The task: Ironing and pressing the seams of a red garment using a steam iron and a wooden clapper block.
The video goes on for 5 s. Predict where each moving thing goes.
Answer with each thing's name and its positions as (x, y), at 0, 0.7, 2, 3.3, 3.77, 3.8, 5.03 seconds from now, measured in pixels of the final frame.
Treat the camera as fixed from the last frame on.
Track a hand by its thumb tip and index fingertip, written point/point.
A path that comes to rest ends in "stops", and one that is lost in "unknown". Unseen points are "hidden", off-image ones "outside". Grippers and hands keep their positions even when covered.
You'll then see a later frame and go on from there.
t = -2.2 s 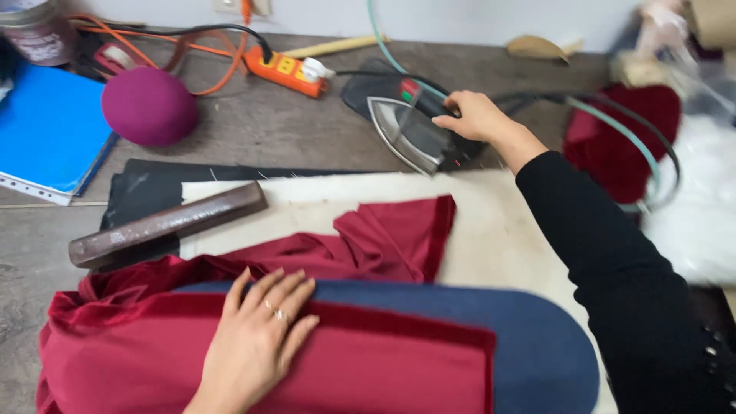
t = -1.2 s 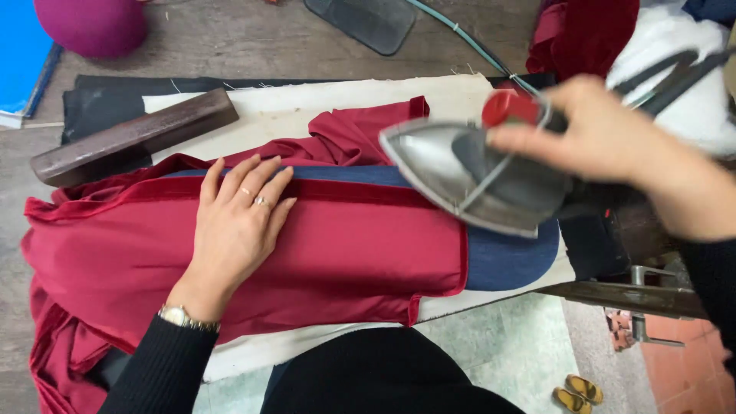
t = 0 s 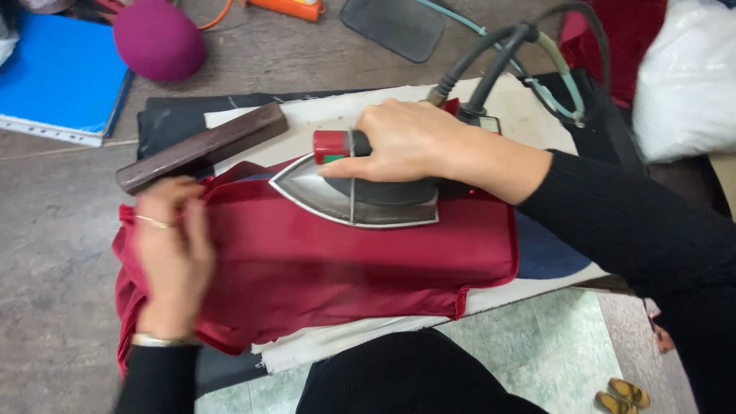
steam iron: (374, 184) (528, 186) (540, 28) (422, 36) stops
wooden clapper block: (204, 147) (213, 141) (437, 192) (220, 101) (225, 105) stops
red garment: (316, 253) (316, 253) (316, 253) (316, 253) (329, 239) (328, 240) (323, 263)
left hand: (189, 201)/(197, 192) (195, 176)/(185, 144) (424, 213)/(435, 163) (219, 123)/(204, 90) (271, 124)/(270, 110) (281, 133)/(284, 125) (206, 228)/(215, 222)
right hand: (316, 173)/(390, 162) (494, 181)/(554, 190) (494, 18)/(506, 28) (555, 183)/(540, 188) (500, 195)/(503, 182) (499, 195)/(502, 182) (512, 228)/(508, 221)

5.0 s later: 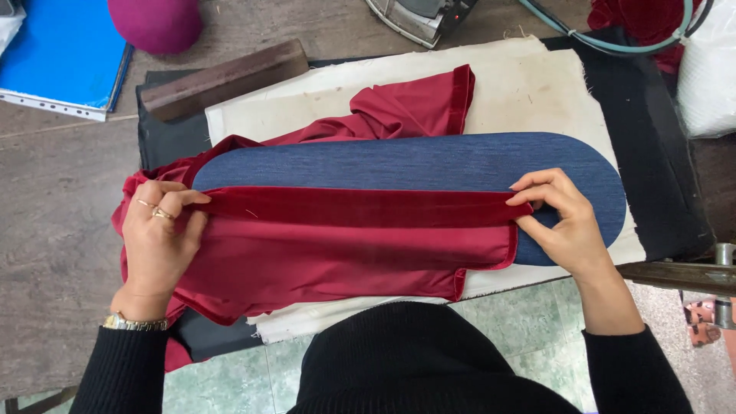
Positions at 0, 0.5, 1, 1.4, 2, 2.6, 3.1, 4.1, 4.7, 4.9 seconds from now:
red garment: (322, 241) (320, 242) (320, 246) (308, 243) (303, 244) (327, 147) (314, 155) (294, 68) (353, 85) (348, 114)
left hand: (195, 204)/(202, 199) (228, 219)/(224, 197) (247, 217)/(243, 216) (97, 224)/(20, 195) (142, 261)/(121, 247) outside (320, 248)/(309, 212) (79, 83)/(51, 63) (150, 54)/(139, 4) (114, 83)/(109, 51)
right hand: (514, 211)/(508, 204) (515, 212)/(508, 203) (510, 210)/(506, 202) (507, 209)/(502, 190) (478, 219)/(478, 229) (597, 114)/(570, 86) (561, 101)/(533, 80) outside (638, 111)/(618, 109) (640, 133)/(628, 134)

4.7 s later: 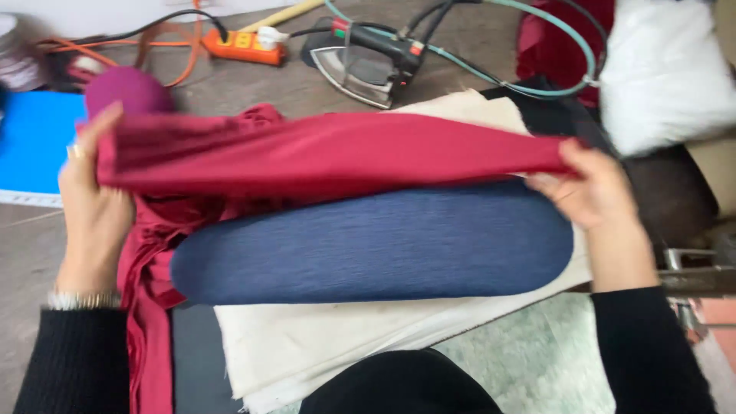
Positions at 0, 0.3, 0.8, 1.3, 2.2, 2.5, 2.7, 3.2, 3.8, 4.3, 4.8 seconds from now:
steam iron: (366, 67) (366, 67) (366, 67) (366, 67) (366, 67) (366, 67) (366, 67) (366, 67) (366, 67) (362, 62) (447, 67)
red garment: (316, 155) (309, 183) (317, 213) (313, 200) (317, 198) (316, 215) (310, 216) (310, 222) stops
left hand: (128, 150)/(118, 111) (94, 182)/(89, 153) (155, 267)/(135, 227) (86, 245)/(78, 224) (76, 291)/(81, 262) (147, 308)/(115, 267) (146, 315)/(102, 277) (190, 260)/(156, 223) (305, 249)/(288, 201) (303, 233)/(289, 203) (307, 245)/(289, 200)
right hand: (563, 149)/(548, 147) (568, 167)/(559, 168) (548, 194)/(536, 207) (559, 162)/(556, 170) (571, 165)/(571, 173) (553, 207)/(552, 218) (561, 202)/(560, 210) (581, 190)/(574, 176) (481, 100)/(478, 82) (343, 40)/(358, 50) (436, 25)/(490, 51)

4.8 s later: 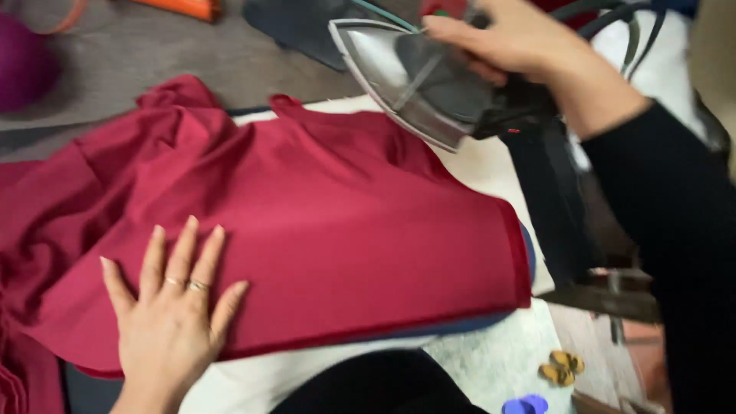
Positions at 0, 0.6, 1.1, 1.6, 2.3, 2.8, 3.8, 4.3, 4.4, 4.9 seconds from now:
steam iron: (431, 83) (516, 259) (421, 285) (319, 236) (321, 36) (322, 47) stops
red garment: (265, 236) (265, 236) (265, 236) (265, 236) (265, 236) (265, 236) (272, 226) (278, 224) (274, 203) (261, 204)
left hand: (243, 289)/(219, 232) (178, 306)/(159, 252) (123, 303)/(109, 253) (119, 295)/(97, 247) (156, 302)/(109, 253) (143, 304)/(107, 254) outside/(35, 304) outside outside outside
right hand: (422, 22)/(485, 70) (521, 245)/(552, 263) (404, 308)/(465, 295) (247, 250)/(327, 215) outside/(330, 12) (397, 34)/(398, 33) (510, 221)/(519, 233) (521, 223)/(523, 232) (535, 208)/(537, 220) (515, 213)/(517, 223)

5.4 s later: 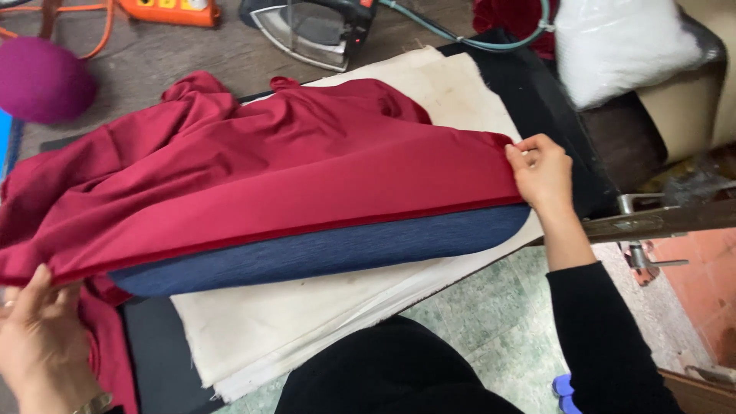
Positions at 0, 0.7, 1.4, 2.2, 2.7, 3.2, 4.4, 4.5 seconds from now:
steam iron: (313, 29) (313, 29) (313, 29) (311, 29) (372, 29) (552, 180) (419, 231) (395, 234)
red garment: (265, 178) (276, 171) (264, 176) (264, 176) (264, 176) (264, 176) (244, 184) (242, 184)
left hand: (49, 269)/(15, 282) (264, 223)/(258, 180) (286, 216)/(274, 175) (283, 216)/(280, 195) (286, 228)/(272, 187) (251, 250)/(247, 219) (77, 274)/(91, 273) (77, 277)/(89, 274)
right hand: (509, 148)/(516, 155) (475, 122)/(470, 129) (479, 161)/(483, 130) (295, 5)/outside outside/(393, 4) (558, 132)/(604, 166) (397, 226)/(445, 232) (370, 231)/(423, 231)

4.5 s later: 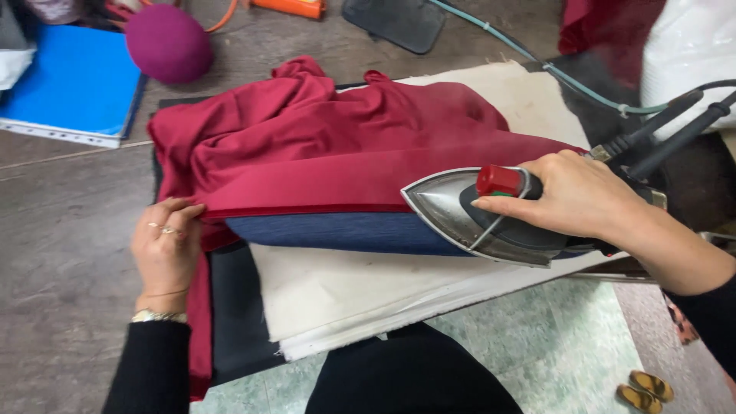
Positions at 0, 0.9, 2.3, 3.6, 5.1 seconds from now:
steam iron: (492, 214) (302, 224) (673, 184) (425, 27) (425, 27)
wooden clapper block: hidden hidden hidden (210, 108) (527, 196)
red garment: (333, 155) (361, 155) stops
left hand: (191, 210)/(202, 209) (110, 194)/(114, 166) (273, 111)/(268, 90) (209, 123)/(196, 102) (515, 218)/(534, 173)
right hand: (478, 204)/(528, 212) (233, 221)/(297, 196) (666, 135)/(725, 156) (528, 46)/(526, 44) (685, 200)/(660, 196)

